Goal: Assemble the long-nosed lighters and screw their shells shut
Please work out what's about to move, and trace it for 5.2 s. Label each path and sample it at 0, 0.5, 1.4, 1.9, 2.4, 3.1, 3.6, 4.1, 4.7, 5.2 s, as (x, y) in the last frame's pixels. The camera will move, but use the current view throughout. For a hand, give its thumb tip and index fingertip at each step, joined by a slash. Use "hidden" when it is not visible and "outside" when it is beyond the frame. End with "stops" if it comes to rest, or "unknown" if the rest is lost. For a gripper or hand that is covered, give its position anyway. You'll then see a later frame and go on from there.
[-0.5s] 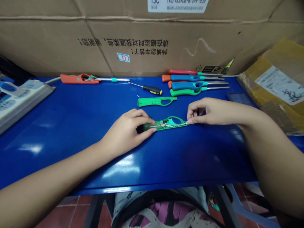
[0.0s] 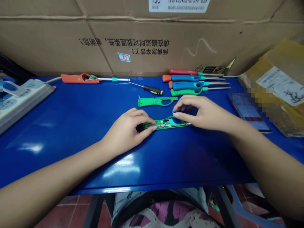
open green long-nosed lighter body: (168, 124) (166, 125) (165, 124) (165, 124) (168, 124) (168, 126) (166, 127) (163, 125) stops
right hand: (176, 117)/(175, 116) (165, 123)/(166, 122) (166, 122)/(167, 120) (166, 120)/(166, 119) (165, 120)/(165, 117) (166, 119)/(166, 118) (164, 126)/(165, 121) (175, 123)/(174, 119) (171, 124)/(170, 120) (166, 125)/(167, 118)

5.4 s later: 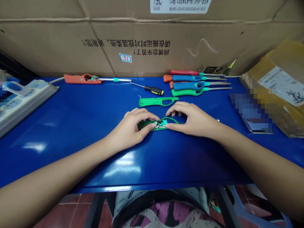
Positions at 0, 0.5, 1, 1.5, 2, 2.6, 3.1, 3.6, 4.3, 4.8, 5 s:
open green long-nosed lighter body: (162, 125) (163, 124) (163, 124) (163, 124) (163, 124) (162, 123) (165, 120) (166, 120) (168, 121) (168, 121) (169, 124)
left hand: (155, 124)/(160, 121) (155, 124)/(164, 125) (153, 125)/(164, 126) (151, 126)/(163, 127) (154, 130)/(164, 127) (155, 129)/(161, 126) (153, 126)/(163, 119) (153, 129)/(162, 121) (153, 121)/(159, 111) (153, 120)/(156, 117) (151, 119)/(157, 117)
right hand: (167, 126)/(167, 118) (171, 126)/(170, 120) (172, 125)/(169, 119) (176, 125)/(168, 119) (175, 125)/(170, 118) (180, 124)/(177, 117) (185, 122)/(188, 123) (180, 120)/(175, 114) (167, 120)/(165, 114) (167, 120)/(167, 115) (167, 122)/(168, 118)

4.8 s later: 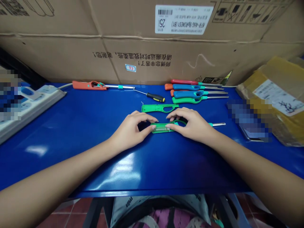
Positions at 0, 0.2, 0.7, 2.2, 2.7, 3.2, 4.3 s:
open green long-nosed lighter body: (169, 127) (170, 130) (171, 137) (171, 136) (171, 136) (171, 136) (170, 140)
green lighter shell half: (160, 108) (160, 108) (160, 108) (160, 108) (161, 110) (167, 110) (167, 135)
left hand: (155, 126)/(158, 122) (152, 124)/(158, 123) (157, 131)/(161, 131) (153, 121)/(160, 116) (147, 117)/(149, 113) (151, 112)/(146, 113) (159, 142)/(162, 134)
right hand: (168, 126)/(167, 121) (168, 128)/(169, 124) (170, 138)/(169, 133) (175, 120)/(175, 121) (177, 121)/(175, 112) (181, 114)/(180, 111) (174, 143)/(168, 134)

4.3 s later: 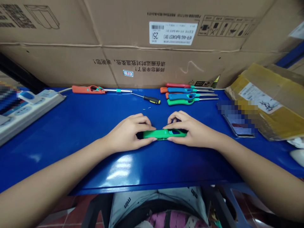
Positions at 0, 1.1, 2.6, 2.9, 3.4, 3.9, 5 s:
green lighter shell half: (162, 134) (163, 135) (164, 136) (164, 136) (164, 136) (160, 119) (156, 120)
left hand: (155, 139)/(158, 132) (157, 141)/(158, 134) (156, 142)/(157, 136) (156, 142)/(156, 136) (156, 141)/(158, 135) (153, 126)/(152, 120) (158, 141)/(165, 133)
right hand: (169, 140)/(164, 133) (170, 142)/(167, 132) (169, 144)/(167, 134) (168, 145)/(166, 135) (168, 143)/(167, 133) (175, 120)/(172, 113) (171, 132)/(171, 130)

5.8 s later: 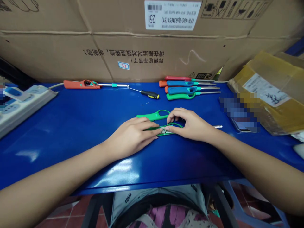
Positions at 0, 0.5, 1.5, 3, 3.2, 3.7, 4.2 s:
left hand: (157, 137)/(164, 132) (158, 138)/(163, 133) (158, 133)/(160, 133) (157, 136)/(158, 130) (155, 143)/(158, 129) (153, 139)/(160, 130) (150, 141)/(161, 129)
right hand: (166, 128)/(169, 125) (165, 127)/(168, 126) (165, 126)/(167, 128) (163, 133)/(162, 128) (162, 134)/(162, 132) stops

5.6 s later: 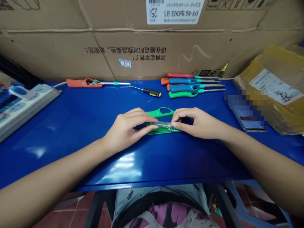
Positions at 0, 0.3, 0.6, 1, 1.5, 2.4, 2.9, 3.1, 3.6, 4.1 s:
left hand: (157, 128)/(160, 124) (158, 129)/(160, 125) (157, 129)/(161, 124) (156, 128)/(161, 123) (154, 131)/(157, 128) (156, 133)/(157, 132) (156, 133)/(158, 132) (156, 133)/(159, 132) (159, 131)/(158, 132) (158, 132)/(158, 128)
right hand: (172, 125)/(174, 129) (171, 124)/(172, 127) (171, 122)/(172, 125) (172, 124)/(173, 127) (170, 127)/(171, 130) (173, 130)/(170, 126) (169, 128)/(169, 128) (167, 129)/(168, 128) (164, 131)/(168, 128) (166, 130)/(165, 124)

